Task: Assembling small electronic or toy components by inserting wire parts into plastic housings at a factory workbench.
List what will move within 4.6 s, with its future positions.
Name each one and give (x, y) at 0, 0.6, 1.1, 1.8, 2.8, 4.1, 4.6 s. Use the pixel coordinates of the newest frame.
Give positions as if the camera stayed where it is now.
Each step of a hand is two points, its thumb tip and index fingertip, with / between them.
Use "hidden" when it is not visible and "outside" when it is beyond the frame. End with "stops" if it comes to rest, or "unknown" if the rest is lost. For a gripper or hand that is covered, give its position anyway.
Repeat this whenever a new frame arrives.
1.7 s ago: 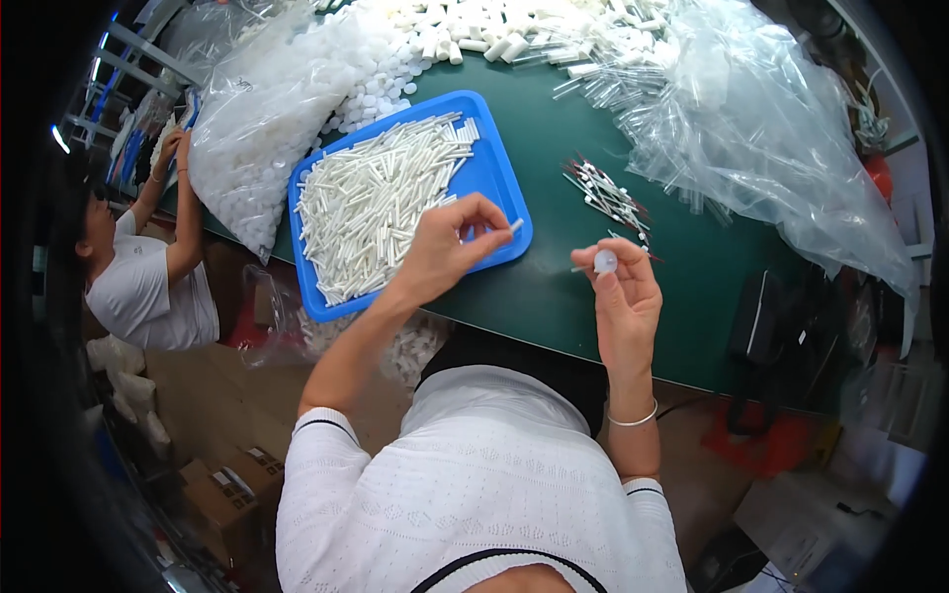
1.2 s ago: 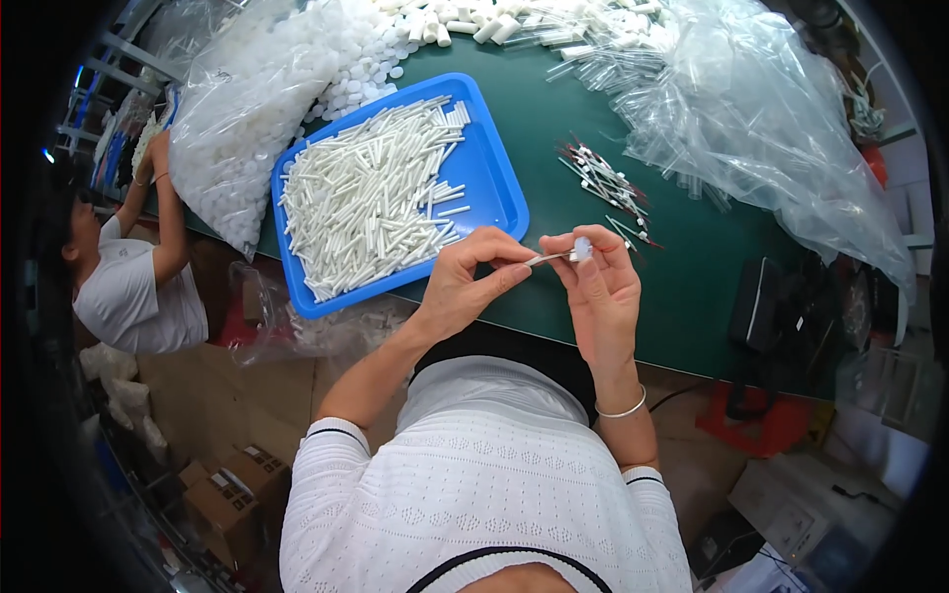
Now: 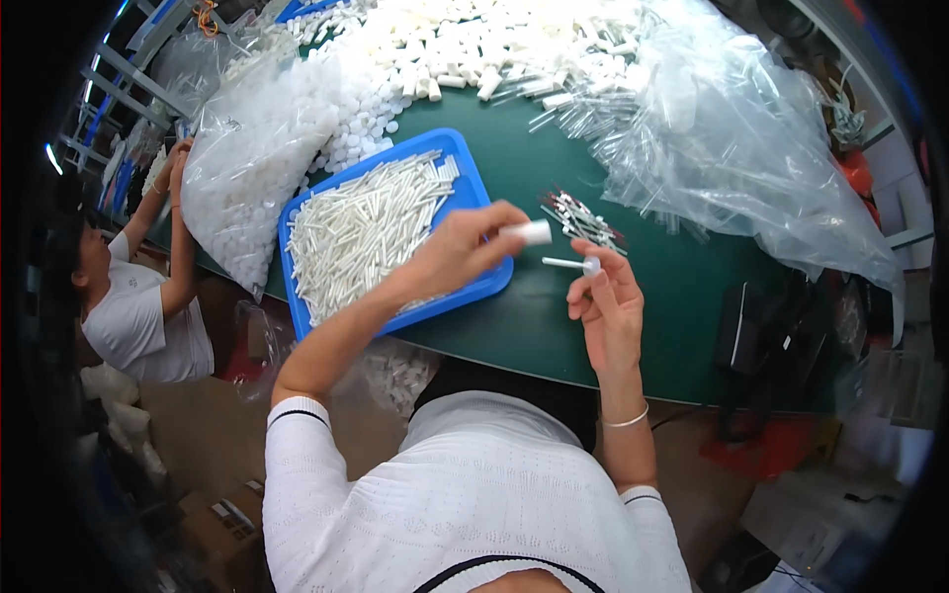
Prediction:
translucent round plastic cap: (592, 267) (556, 314) (550, 315) hidden hidden (523, 328) (522, 342)
thin white sleeve: (560, 262) (526, 316) hidden hidden hidden hidden hidden
white foam cylinder: (528, 233) (523, 316) (525, 310) (577, 285) (518, 354) (510, 352) (513, 369)
clear plastic tube: hidden hidden hidden (526, 262) (511, 353) (510, 352) (513, 369)
left hand: (520, 242)/(522, 229) (509, 329)/(518, 311) (519, 318)/(516, 298) (517, 279)/(533, 254) (514, 349)/(510, 352) (505, 321)/(518, 373) (500, 334)/(522, 378)
right hand: (599, 272)/(587, 250) (569, 314)/(550, 301) (536, 326)/(542, 300) (581, 296)/(580, 273) (532, 355)/(529, 351) (516, 384)/(540, 328) (510, 383)/(527, 342)

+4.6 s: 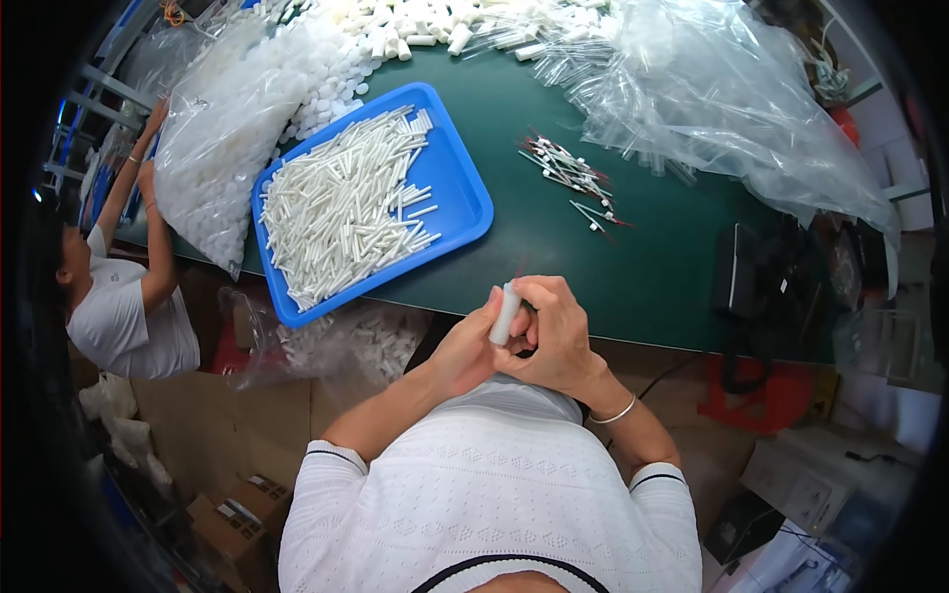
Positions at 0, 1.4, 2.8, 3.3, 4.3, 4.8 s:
metal pin with red wire leads: hidden (521, 268) (534, 261) (540, 257) (522, 269) (523, 272)
translucent round plastic cap: hidden hidden hidden (504, 235) (507, 264) (508, 269)
left hand: (488, 281)/(515, 327) (491, 272)/(490, 274) (399, 95)/(391, 92) (505, 238)/(508, 220) (492, 263)/(509, 247) (504, 280)/(507, 253)
right hand: (502, 334)/(517, 284) (535, 269)/(537, 265) (537, 266)/(530, 269) (542, 261)/(539, 266) (522, 276)/(524, 280) (520, 278)/(520, 276)

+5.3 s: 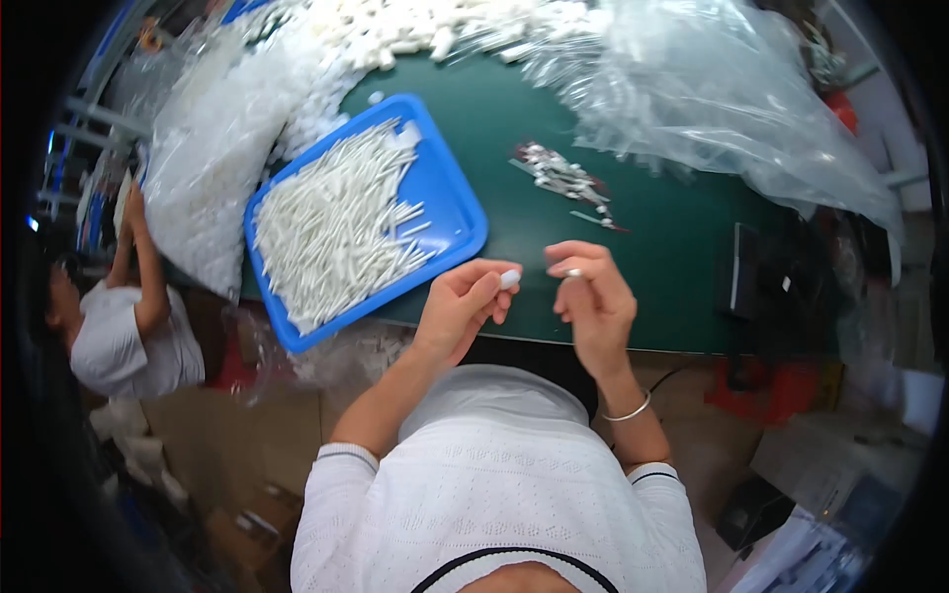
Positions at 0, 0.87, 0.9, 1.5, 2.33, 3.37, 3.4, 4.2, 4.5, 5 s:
metal pin with red wire leads: (574, 274) hidden hidden (530, 264) (512, 294) hidden hidden (527, 255) (497, 275) hidden
translucent round plastic cap: (375, 98) (375, 98) (375, 98) (406, 157) (467, 273) (483, 302) (481, 303) (538, 247) (501, 271) (556, 224)
thin white sleeve: hidden hidden hidden hidden hidden hidden hidden (487, 266) (477, 274) (532, 222)
left hand: (497, 277)/(514, 271) (325, 205)/(334, 197) (313, 202)/(322, 195) (369, 113)/(364, 105) (454, 275)/(472, 254) (484, 317)/(490, 290) (482, 316)/(488, 291) (479, 277)/(485, 256) (478, 277)/(481, 266) (448, 98)/(449, 94)

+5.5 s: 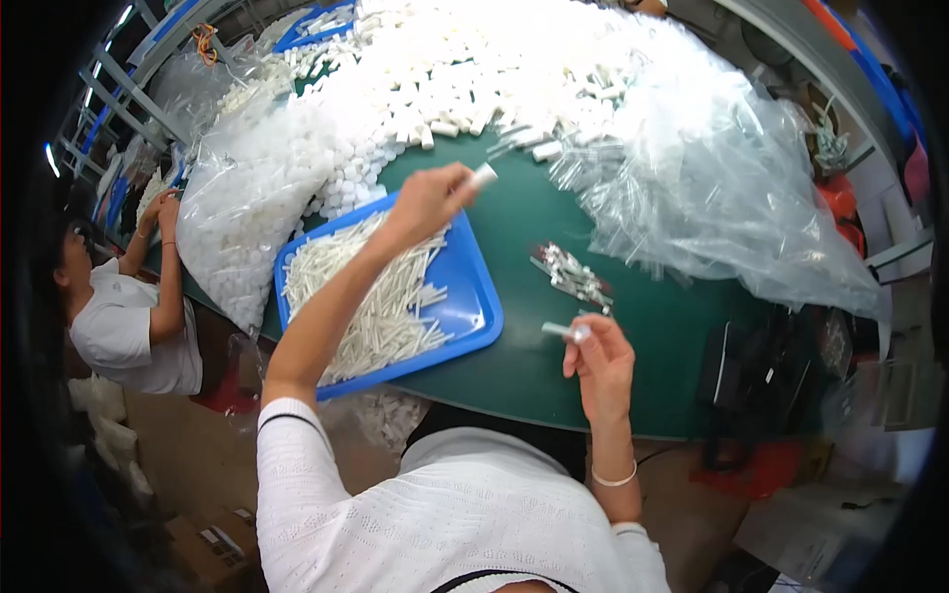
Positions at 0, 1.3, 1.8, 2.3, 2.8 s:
translucent round plastic cap: (583, 334) (601, 357) hidden hidden hidden
white foam cylinder: (479, 178) (581, 345) (744, 295) (856, 247) hidden
large clear plastic bag: (727, 193) (727, 193) (727, 193) (751, 184) (745, 194)
left hand: (473, 189)/(470, 188) (572, 202)/(579, 195) (754, 264)/(793, 162) (675, 88)/(692, 81) (689, 86)/(694, 88)
right hand: (579, 334)/(574, 319) (580, 357)/(591, 343) (857, 283)/(858, 269) (856, 253)/(859, 259) (793, 270)/(793, 281)

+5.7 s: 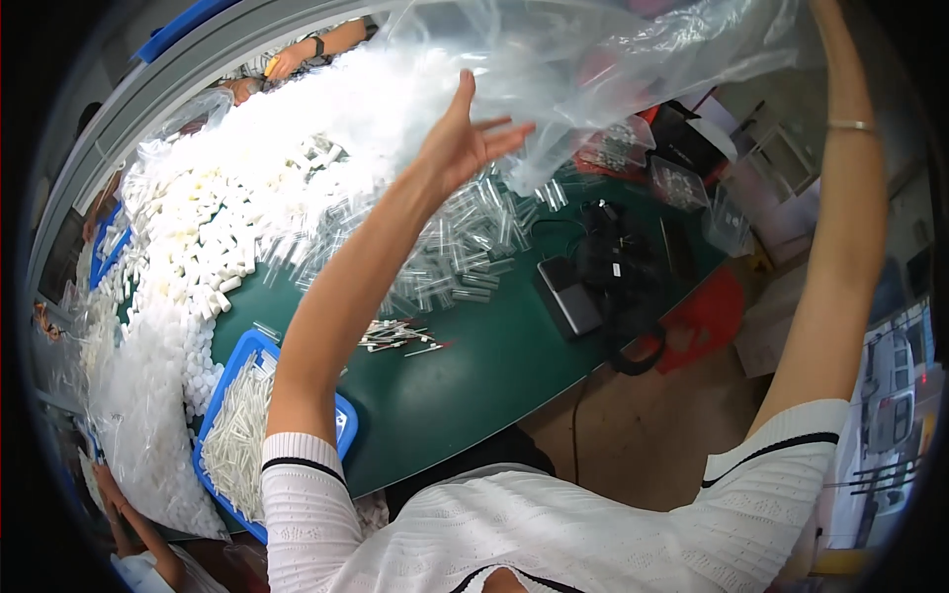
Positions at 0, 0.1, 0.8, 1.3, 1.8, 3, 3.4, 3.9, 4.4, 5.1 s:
white foam cylinder: hidden hidden (602, 181) (710, 95) (635, 92) (518, 252) (470, 269) (394, 367) (423, 372) (413, 426)
large clear plastic bag: (623, 67) (637, 78) (646, 128) (640, 115) (651, 122) (630, 132) stops
handful of white foam cylinders: hidden hidden hidden hidden hidden (183, 261) (234, 280) (232, 307) stops
left hand: (453, 76)/(468, 101) (479, 42)/(485, 62) (601, 13)/(616, 18) (470, 70)/(472, 72) (233, 270)/(236, 264) (178, 242)/(167, 248) (230, 250)/(223, 244) (251, 322)/(249, 308) (346, 329)/(327, 320) (405, 445)/(401, 425)

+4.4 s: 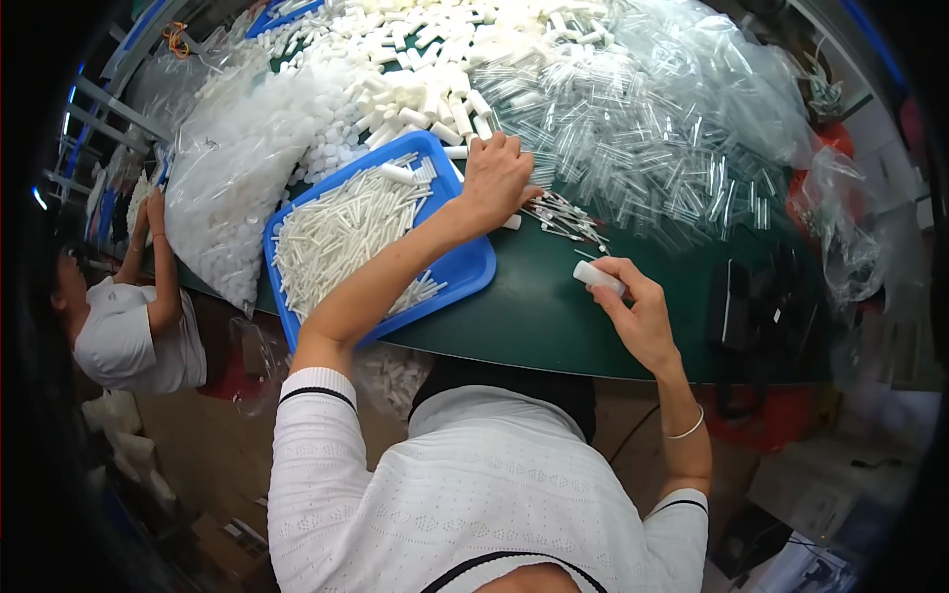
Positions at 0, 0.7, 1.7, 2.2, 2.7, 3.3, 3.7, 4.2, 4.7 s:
translucent round plastic cap: hidden hidden (538, 342) (535, 351) (532, 318) (412, 366) hidden hidden hidden
white foam cylinder: (596, 277) (551, 319) (514, 342) (518, 352) (522, 341) (406, 374) hidden hidden hidden
clear plastic tube: hidden (517, 319) (512, 342) (518, 352) (522, 341) (406, 374) hidden hidden hidden
metal pin with red wire leads: (600, 258) (600, 258) (600, 258) (600, 258) (600, 258) (593, 255) (584, 281) (519, 324) (546, 317)
left hand: (536, 190)/(524, 169) (528, 331)/(536, 310) (528, 352)/(521, 340) (527, 366)/(516, 353) (515, 311)/(530, 361) (410, 374)/(418, 382) (504, 342)/(513, 329) (511, 333)/(515, 323) (349, 151)/(354, 142)
right hand: (596, 288)/(595, 270) (555, 330)/(552, 308) (540, 348)/(538, 328) (536, 361)/(531, 343) (529, 374)/(551, 313) (586, 292)/(587, 270) (583, 289)/(580, 289) (528, 330)/(526, 314) (550, 319)/(540, 323)

